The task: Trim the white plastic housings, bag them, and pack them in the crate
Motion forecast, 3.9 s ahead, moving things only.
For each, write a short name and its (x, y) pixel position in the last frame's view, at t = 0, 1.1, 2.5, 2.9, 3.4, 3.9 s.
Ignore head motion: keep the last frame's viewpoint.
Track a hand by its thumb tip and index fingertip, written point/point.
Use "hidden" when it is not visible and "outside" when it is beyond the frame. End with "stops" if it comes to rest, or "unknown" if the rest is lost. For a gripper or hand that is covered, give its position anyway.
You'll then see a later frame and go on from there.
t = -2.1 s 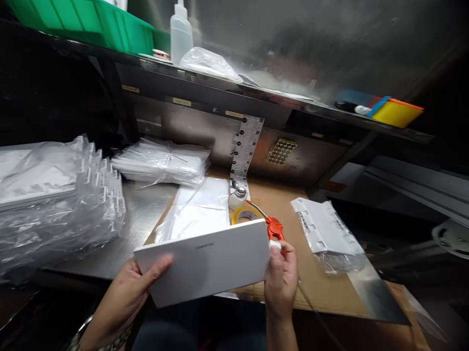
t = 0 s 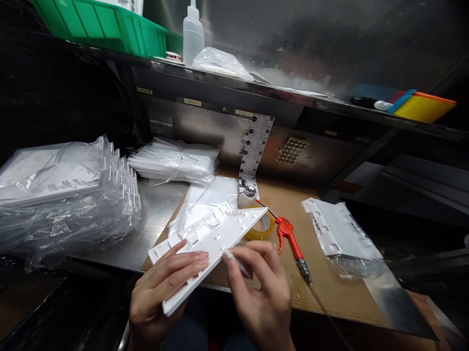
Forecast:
small white wiping cloth: (236, 261) (311, 220) (285, 236) (171, 309) (179, 303) (167, 310)
left hand: (188, 278)/(204, 266) (191, 272)/(193, 264) (163, 235)/(196, 218) (187, 227)/(191, 207) (184, 228)/(180, 209) (179, 227)/(178, 208)
right hand: (237, 255)/(231, 251) (313, 213)/(311, 212) (285, 235)/(288, 229) (186, 304)/(172, 302) stops

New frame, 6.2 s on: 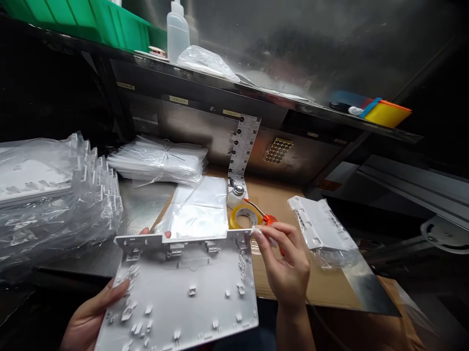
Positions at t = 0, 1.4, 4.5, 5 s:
white plastic housing: hidden (202, 292) outside outside
small white wiping cloth: (254, 232) (215, 234) (250, 222) (250, 222)
red air blow gun: (270, 223) (270, 223) hidden (298, 252)
right hand: (262, 233)/(260, 227) (222, 237)/(219, 230) unknown

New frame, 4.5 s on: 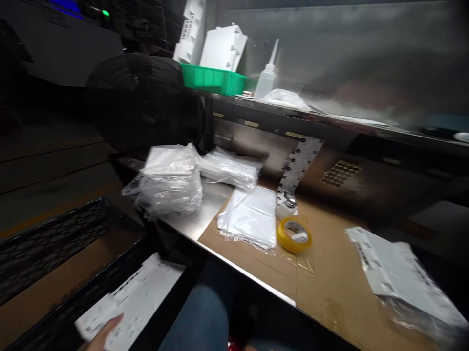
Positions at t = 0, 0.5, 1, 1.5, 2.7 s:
white plastic housing: (136, 302) (192, 298) (255, 294) (326, 290) (299, 287)
red air blow gun: hidden (359, 276) (331, 252) stops

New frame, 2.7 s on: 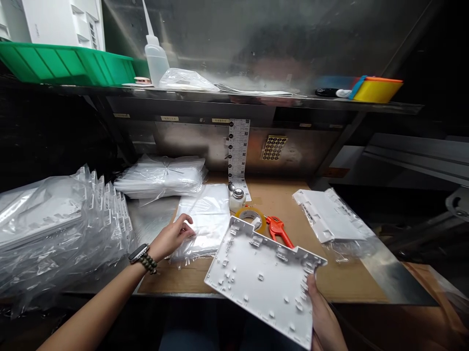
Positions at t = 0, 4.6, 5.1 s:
white plastic housing: (265, 278) (340, 215) (340, 215)
clear plastic bag: (203, 224) (346, 225) (346, 225)

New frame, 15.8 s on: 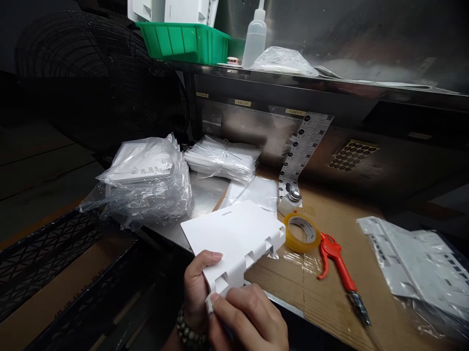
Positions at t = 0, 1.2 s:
white plastic housing: (233, 242) (255, 248)
small white wiping cloth: (213, 304) (316, 298)
left hand: (222, 251)/(231, 234) (219, 231)/(233, 219)
right hand: (215, 299)/(209, 299) (318, 293)/(311, 291)

